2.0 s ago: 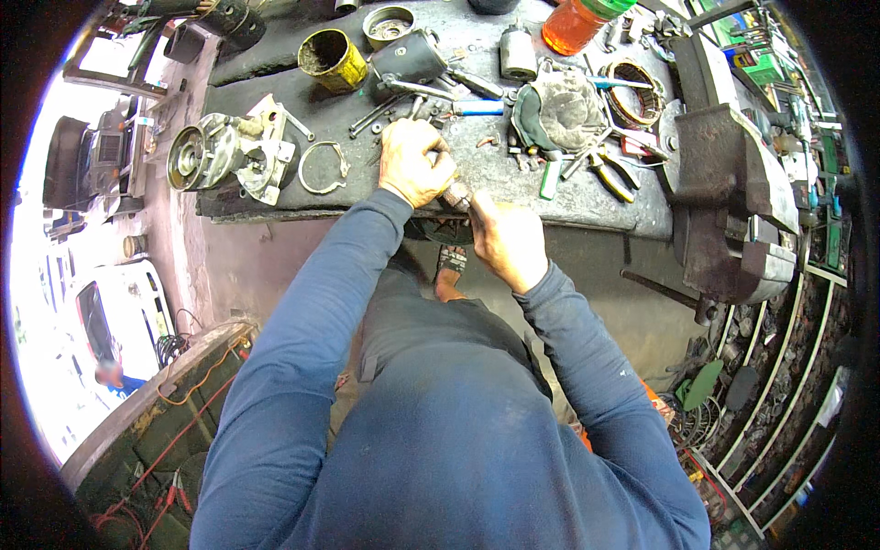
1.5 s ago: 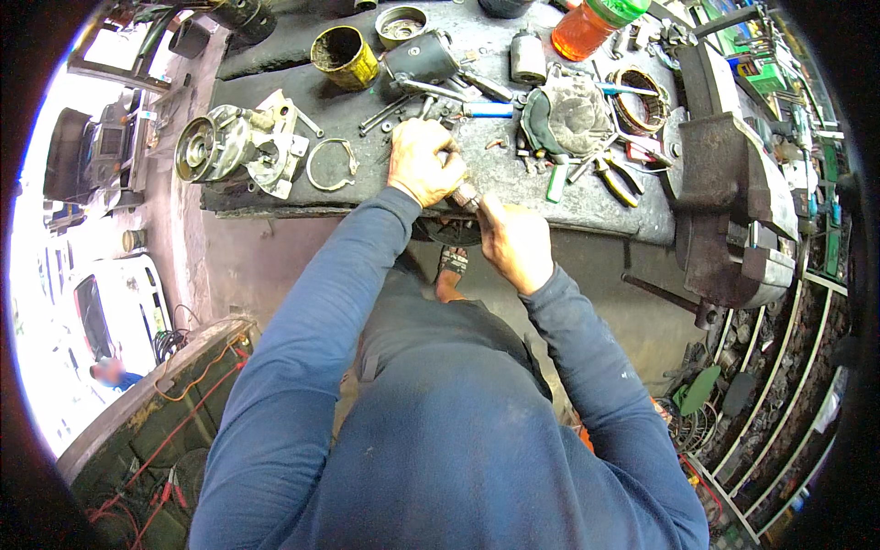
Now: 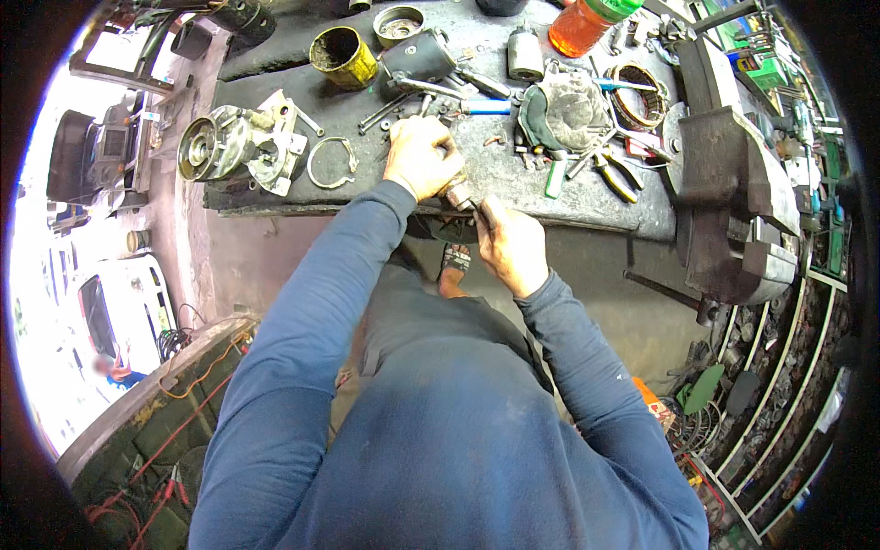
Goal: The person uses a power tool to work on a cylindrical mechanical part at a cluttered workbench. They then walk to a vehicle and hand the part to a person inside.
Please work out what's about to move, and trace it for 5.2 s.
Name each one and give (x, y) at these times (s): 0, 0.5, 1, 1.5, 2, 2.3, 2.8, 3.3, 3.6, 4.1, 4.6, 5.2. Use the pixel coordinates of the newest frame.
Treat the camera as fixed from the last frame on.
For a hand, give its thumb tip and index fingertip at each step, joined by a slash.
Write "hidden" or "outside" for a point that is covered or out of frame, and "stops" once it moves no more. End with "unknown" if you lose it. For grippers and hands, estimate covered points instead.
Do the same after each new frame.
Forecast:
left hand: (457, 156)/(447, 153) (455, 148)/(444, 143) (463, 150)/(449, 143) (463, 150)/(450, 141) (464, 148)/(450, 142) (463, 150)/(450, 144) (463, 148)/(449, 143) (463, 147)/(449, 142) (464, 148)/(449, 142) (465, 147)/(450, 139) stops

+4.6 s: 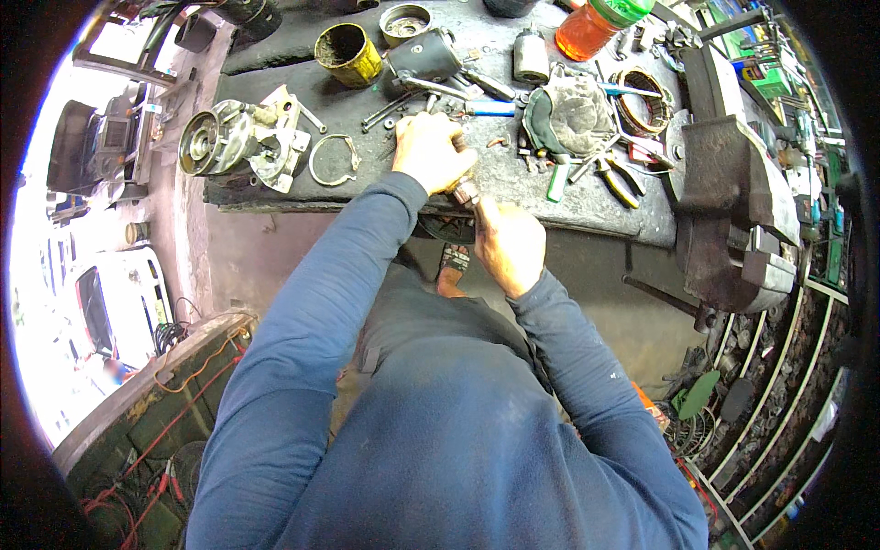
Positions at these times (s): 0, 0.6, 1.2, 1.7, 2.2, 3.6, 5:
left hand: (470, 156)/(456, 139) (469, 154)/(455, 139) (467, 154)/(452, 146) (463, 154)/(451, 145) (454, 153)/(449, 147) (452, 156)/(446, 147) (473, 156)/(459, 142)

